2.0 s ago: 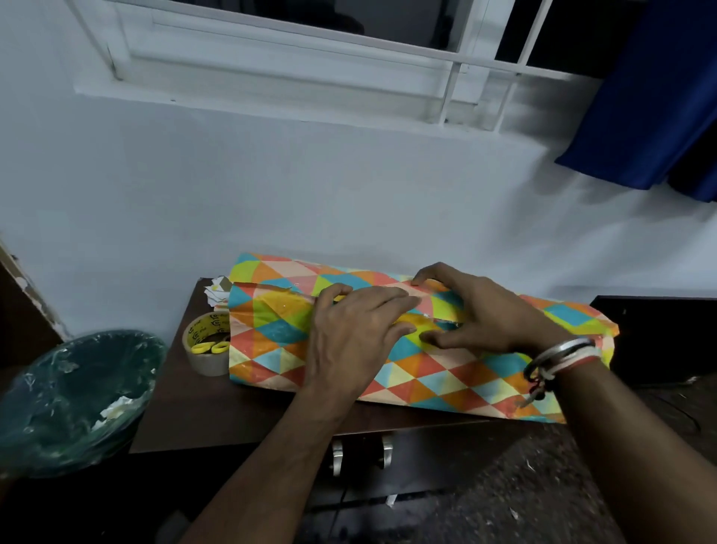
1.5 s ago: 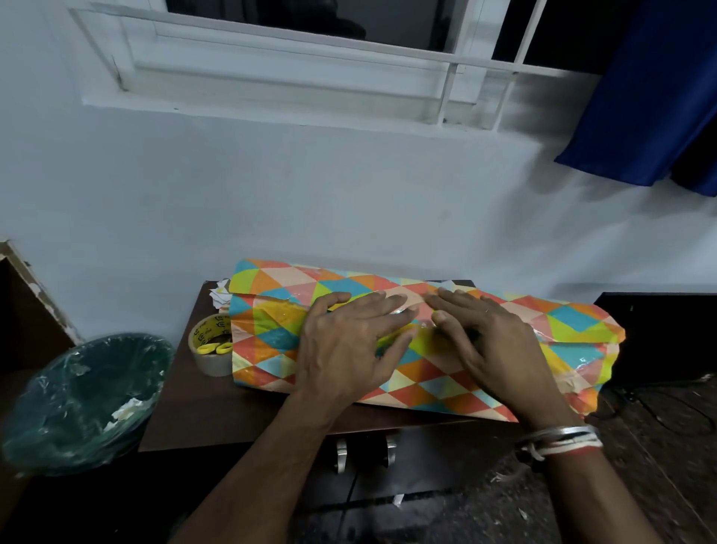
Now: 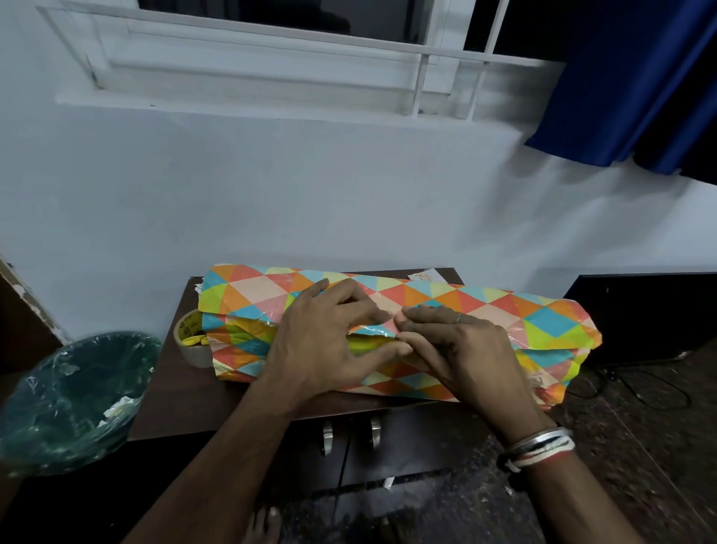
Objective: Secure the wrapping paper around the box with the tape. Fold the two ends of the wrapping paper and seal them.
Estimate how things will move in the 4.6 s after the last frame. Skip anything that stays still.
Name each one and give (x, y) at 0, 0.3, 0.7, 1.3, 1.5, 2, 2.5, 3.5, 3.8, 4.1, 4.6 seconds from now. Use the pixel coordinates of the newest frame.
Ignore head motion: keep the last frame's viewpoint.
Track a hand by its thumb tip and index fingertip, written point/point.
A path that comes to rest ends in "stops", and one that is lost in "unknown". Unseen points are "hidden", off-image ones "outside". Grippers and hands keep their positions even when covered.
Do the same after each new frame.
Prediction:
left hand: (395, 337)/(379, 317) (389, 324)/(381, 316) (394, 327)/(384, 316) (390, 329)/(383, 313) (381, 331)/(379, 313) (335, 338)/(331, 301) (320, 327)/(315, 298) (237, 271)/(202, 248) (180, 284)/(170, 269) (223, 354)/(202, 305) (222, 344)/(220, 328)
right hand: (406, 334)/(396, 325) (433, 331)/(426, 317) (576, 326)/(596, 330) (497, 307)/(502, 293) (399, 327)/(396, 304) (394, 336)/(395, 308) stops

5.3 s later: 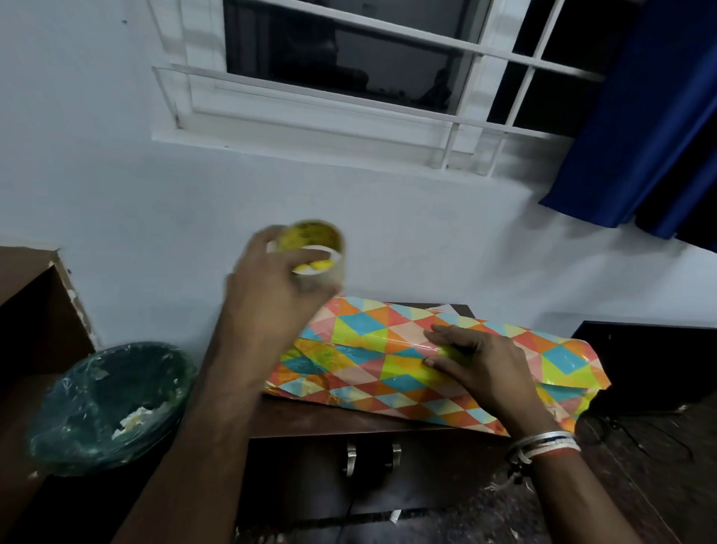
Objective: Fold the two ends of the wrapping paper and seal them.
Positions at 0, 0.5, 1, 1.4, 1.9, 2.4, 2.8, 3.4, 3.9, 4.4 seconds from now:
roll of clear tape: (310, 257) (422, 308) (422, 307) (423, 309) (419, 304) (419, 309) (398, 340) (389, 440) (395, 452) (402, 442)
yellow-handled scissors: (314, 266) (419, 312) (426, 306) (511, 291) (456, 328) stops
left hand: (349, 287)/(339, 258) (434, 342)/(435, 305) (437, 341)/(416, 271) (437, 343)/(409, 266) (435, 338)/(402, 264) (433, 344)/(397, 266) (416, 377)/(376, 296) (393, 446)/(373, 448) (388, 442)/(380, 458) (397, 432)/(372, 455)
right hand: (428, 360)/(429, 335) (435, 355)/(462, 340) (444, 306)/(439, 298) (539, 281)/(532, 278) (476, 307)/(469, 304) (466, 290)/(451, 280) (404, 366)/(402, 331) (402, 436)/(404, 431) (418, 426)/(420, 431) (428, 413)/(429, 422)

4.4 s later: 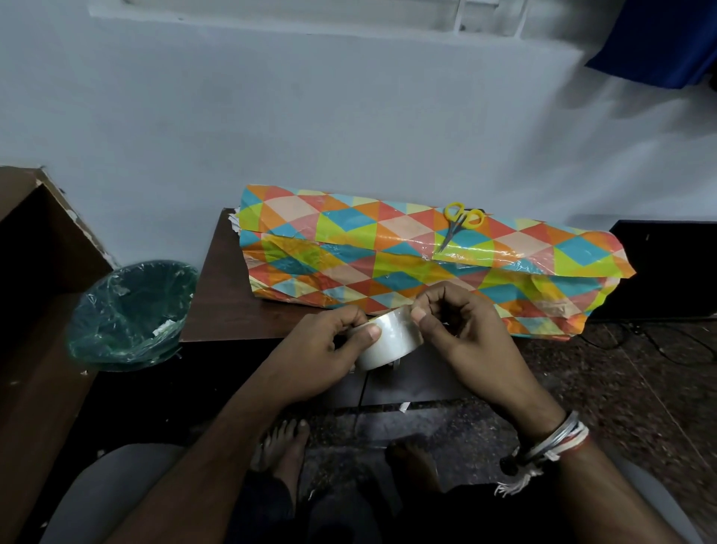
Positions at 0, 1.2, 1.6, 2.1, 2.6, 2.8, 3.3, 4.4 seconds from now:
roll of clear tape: (387, 338) (379, 356) (381, 356) (382, 362) (382, 368) (380, 368) (379, 373) (369, 385)
left hand: (381, 328)/(357, 350) (392, 326)/(395, 321) (397, 325)/(397, 324) (405, 327)/(397, 329) (406, 333)/(399, 322) (401, 335)/(398, 312) (403, 339)/(400, 311) (401, 338)/(399, 250)
right hand: (416, 309)/(416, 318) (418, 299)/(418, 305) (415, 298)/(416, 299) (421, 293)/(427, 296) (419, 297)/(420, 292) (421, 293)/(419, 290) (418, 296)/(415, 289) (402, 286)/(407, 287)

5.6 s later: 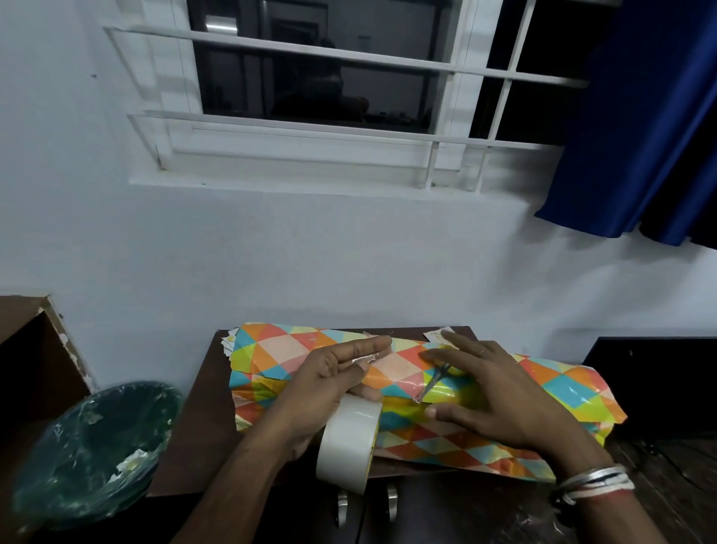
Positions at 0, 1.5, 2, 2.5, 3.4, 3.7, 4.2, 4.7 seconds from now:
box in colorful wrapping paper: (420, 398) (365, 370) stops
roll of clear tape: (350, 442) (336, 454) (329, 464) (320, 476) (326, 494) (329, 496) (326, 503) (311, 488)
yellow-handled scissors: (440, 374) (404, 382) (408, 397) (411, 457) (404, 468) (404, 467) (398, 464) (407, 457)
piece of clear tape: hidden hidden hidden hidden hidden hidden (384, 414) (367, 393)
left hand: (366, 364)/(387, 343) (368, 396)/(374, 348) (364, 404)/(372, 359) (361, 427)/(374, 375) (373, 450)/(393, 398) (376, 453)/(396, 400) (376, 460)/(400, 400) (358, 444)/(374, 368)
right hand: (428, 413)/(419, 345) (421, 384)/(401, 390) (406, 425)/(385, 387) (398, 467)/(405, 479) (398, 486)/(396, 491) (395, 480)/(393, 488) (394, 478)/(383, 477) (413, 462)/(424, 454)

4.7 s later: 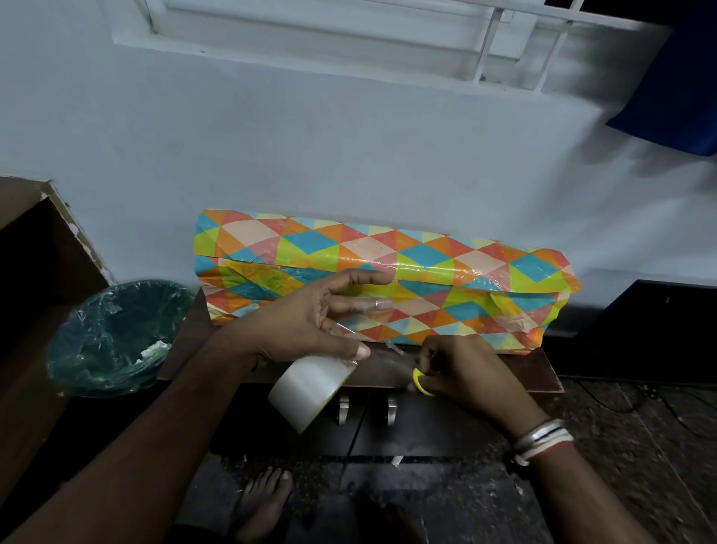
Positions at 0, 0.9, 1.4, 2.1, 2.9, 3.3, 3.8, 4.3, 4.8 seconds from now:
roll of clear tape: (311, 389) (312, 395) (339, 366) (335, 371) (334, 371) (331, 375) (333, 375) (334, 374) (346, 376)
yellow-handled scissors: (414, 372) (408, 354) stops
piece of clear tape: (379, 305) (374, 307) (423, 286) (402, 284) (401, 286) (393, 277) (397, 277) stops
left hand: (364, 354)/(389, 281) (371, 360)/(398, 267) (393, 331)/(417, 239) (390, 336)/(399, 228) (387, 337)/(398, 233) (386, 341)/(396, 235) (388, 338)/(396, 235) (386, 337)/(395, 239) (390, 340)/(393, 240)
right hand: (418, 378)/(431, 372) (390, 292)/(388, 295) (428, 282)/(440, 266) (406, 288)/(444, 291) (403, 290)/(442, 308) (389, 274)/(409, 262) (394, 266)/(411, 267) (395, 282)/(410, 263) (396, 296)/(412, 269)

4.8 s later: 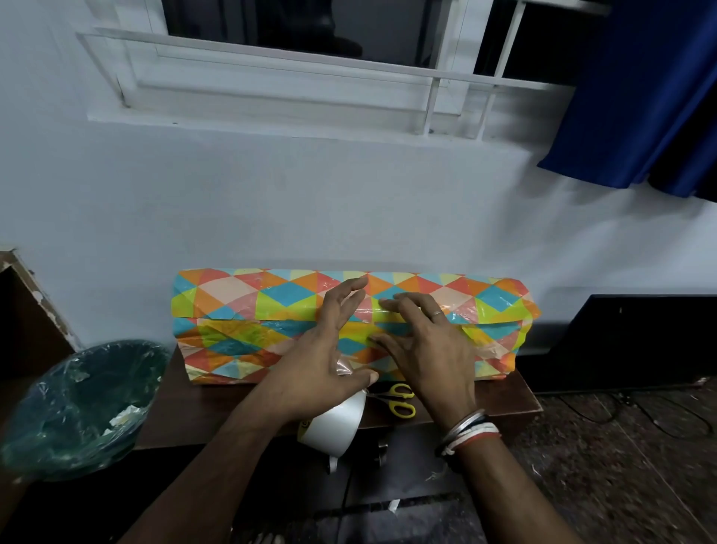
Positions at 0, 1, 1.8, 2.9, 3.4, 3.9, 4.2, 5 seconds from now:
roll of clear tape: (333, 421) (340, 430) (358, 432) (335, 444) (325, 445) (330, 457) (329, 461) (325, 460)
yellow-handled scissors: (393, 399) (393, 399) (393, 399) (394, 404) (408, 417) (420, 421) (416, 423) (406, 417)
left hand: (373, 378)/(366, 284) (373, 380)/(358, 300) (380, 384)/(366, 319) (367, 396)/(364, 340) (361, 387)/(374, 341) (373, 408)/(389, 358) (374, 412)/(392, 361) (369, 409)/(387, 344)
right hand: (374, 334)/(387, 307) (360, 356)/(359, 364) (391, 331)/(388, 331) (408, 400)/(392, 385) (403, 429)/(409, 416) (411, 428)/(408, 439) (411, 440)/(406, 442) (406, 440)/(390, 417)

